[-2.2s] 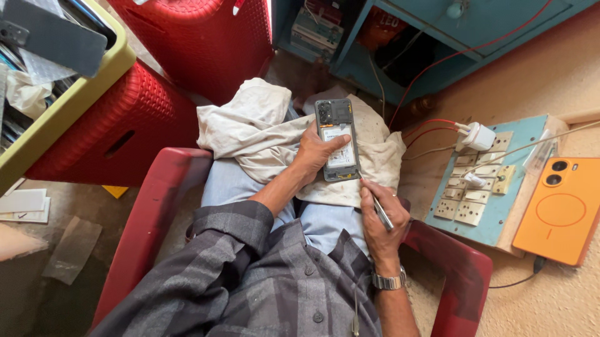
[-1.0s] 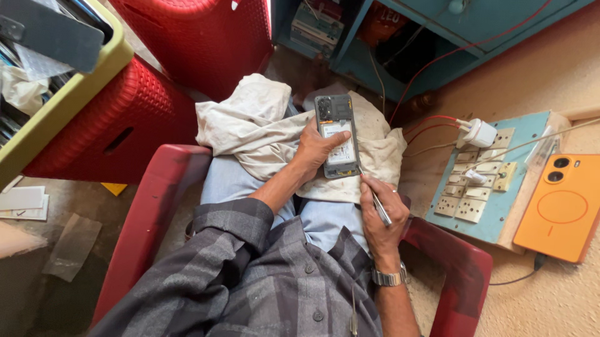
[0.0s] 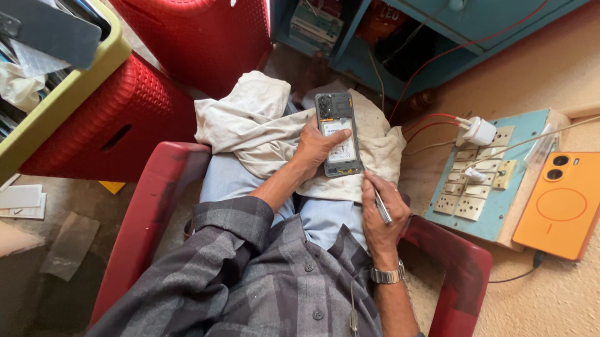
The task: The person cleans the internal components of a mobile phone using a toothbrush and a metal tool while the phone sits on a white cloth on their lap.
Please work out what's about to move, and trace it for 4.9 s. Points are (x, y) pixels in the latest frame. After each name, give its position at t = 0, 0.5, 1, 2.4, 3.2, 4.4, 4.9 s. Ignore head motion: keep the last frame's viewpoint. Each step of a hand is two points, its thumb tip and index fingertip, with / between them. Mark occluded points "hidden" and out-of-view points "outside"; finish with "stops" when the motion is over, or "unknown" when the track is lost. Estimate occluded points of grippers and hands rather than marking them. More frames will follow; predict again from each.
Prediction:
opened smartphone with exposed battery: (338, 134) (334, 132) (340, 152) (331, 177) stops
slim metal tool: (377, 198) (392, 195) (403, 180) (372, 175) (377, 170) (372, 172) (371, 174)
left hand: (348, 133)/(341, 118) (340, 127)/(333, 117) (323, 153)/(327, 146) (330, 178)/(329, 158) stops
right hand: (366, 184)/(367, 174) (384, 183)/(387, 172) (397, 168)/(392, 158) (363, 165)/(365, 153) (367, 161)/(369, 149) (360, 162)/(360, 150) (355, 165)/(356, 154)

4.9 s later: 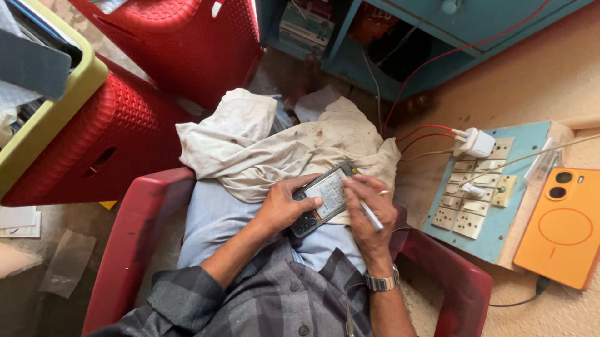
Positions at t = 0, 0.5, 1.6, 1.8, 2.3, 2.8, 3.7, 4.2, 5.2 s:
right hand: (345, 192)/(346, 181) (342, 192)/(342, 180) (354, 188)/(355, 175) (358, 187)/(359, 174) (355, 187)/(355, 174) (355, 186)/(357, 173) (352, 187)/(354, 173) (360, 184)/(362, 171) (346, 191)/(348, 178)

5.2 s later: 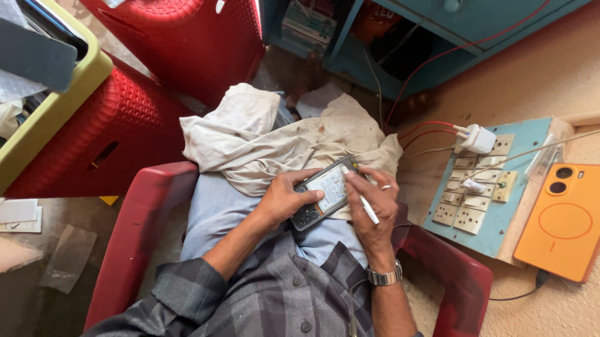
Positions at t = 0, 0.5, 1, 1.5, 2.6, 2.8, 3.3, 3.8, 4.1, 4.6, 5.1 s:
slim metal tool: (361, 197) (354, 199) (346, 204) (345, 204) (341, 210) (338, 211) (339, 210) (338, 208) (337, 209) (347, 203) (341, 204)
left hand: (320, 195)/(321, 172) (321, 195)/(314, 172) (321, 194)/(313, 168) (321, 195)/(312, 166) (318, 204)/(311, 159) (318, 203)/(310, 157) (318, 203)/(311, 157) (318, 202)/(310, 156) (316, 202)/(311, 156) (315, 197)/(314, 177) (305, 189)/(316, 186)
right hand: (346, 186)/(348, 174) (338, 191)/(336, 180) (329, 197)/(326, 186) (330, 196)/(328, 184) (323, 204)/(319, 192) (321, 205)/(318, 194) (321, 205)/(318, 193) (319, 204)/(317, 191) (319, 205)/(314, 193) (333, 197)/(328, 185) (325, 199)/(323, 187)

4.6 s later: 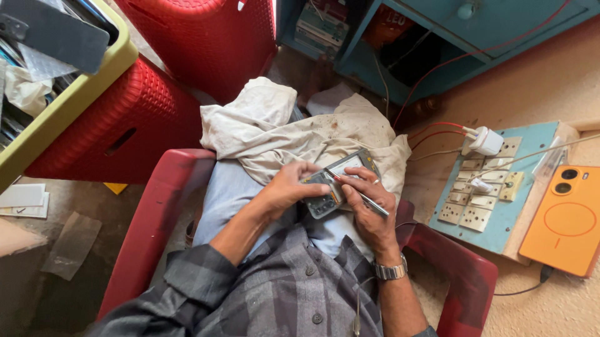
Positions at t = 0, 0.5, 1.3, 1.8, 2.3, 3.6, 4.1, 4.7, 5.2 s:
slim metal tool: (359, 195) (353, 196) (350, 193) (348, 194) (348, 194) (350, 194) (343, 195) (354, 192) (347, 197)
left hand: (325, 189)/(324, 170) (316, 181)/(326, 179) (315, 180)/(325, 178) (316, 181)/(326, 179) (317, 181)/(326, 179) (317, 180)/(326, 176) (317, 180)/(326, 176) (318, 182)/(326, 174) (319, 188)/(325, 173)
right hand: (345, 188)/(341, 176) (337, 191)/(336, 179) (335, 189)/(331, 177) (335, 189)/(331, 177) (334, 191)/(331, 178) (337, 188)/(334, 177) (331, 189)/(328, 178) (340, 182)/(337, 172) (332, 191)/(329, 179)

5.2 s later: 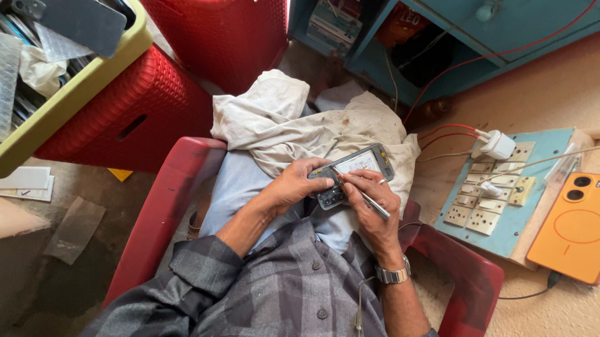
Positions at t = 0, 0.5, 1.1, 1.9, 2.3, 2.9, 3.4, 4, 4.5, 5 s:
opened smartphone with exposed battery: (351, 176) (351, 176) (349, 176) (349, 176) (347, 176) (346, 187) stops
slim metal tool: (362, 194) (366, 193) (373, 191) (376, 190) (401, 186) (393, 179) (386, 177) stops
left hand: (332, 183)/(338, 169) (332, 183)/(338, 169) (331, 181)/(338, 167) (331, 183)/(337, 165) (329, 183)/(335, 166) (343, 182)/(346, 179) stops
right hand: (347, 187)/(345, 174) (352, 183)/(350, 171) (357, 181)/(356, 169) (363, 179)/(362, 166) (390, 170)/(390, 160) (383, 166)/(383, 157) (376, 166)/(378, 157) (369, 167)/(371, 156) stops

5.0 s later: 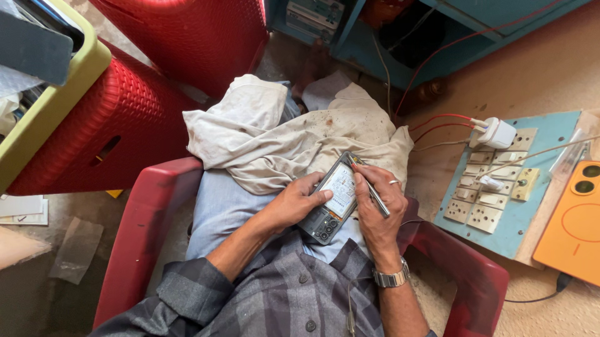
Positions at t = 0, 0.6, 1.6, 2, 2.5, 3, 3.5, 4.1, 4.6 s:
opened smartphone with exposed battery: (333, 198) (334, 197) (333, 196) (332, 196) (333, 196) (343, 192) stops
slim metal tool: (369, 187) (374, 188) (373, 188) (374, 188) (370, 187) (402, 192) (380, 190) (365, 177) (363, 173)
left hand: (332, 193)/(335, 184) (332, 193)/(333, 180) (331, 192)/(331, 180) (331, 192)/(334, 181) (331, 192)/(333, 179) (345, 201)/(350, 180) (329, 168)/(333, 155) stops
right hand: (357, 177)/(357, 166) (362, 175)/(363, 165) (361, 174)/(361, 164) (361, 174)/(360, 164) (355, 177)/(354, 165) (395, 176)/(390, 164) (365, 177)/(365, 165) (351, 167)/(353, 153) (348, 166)/(348, 154)

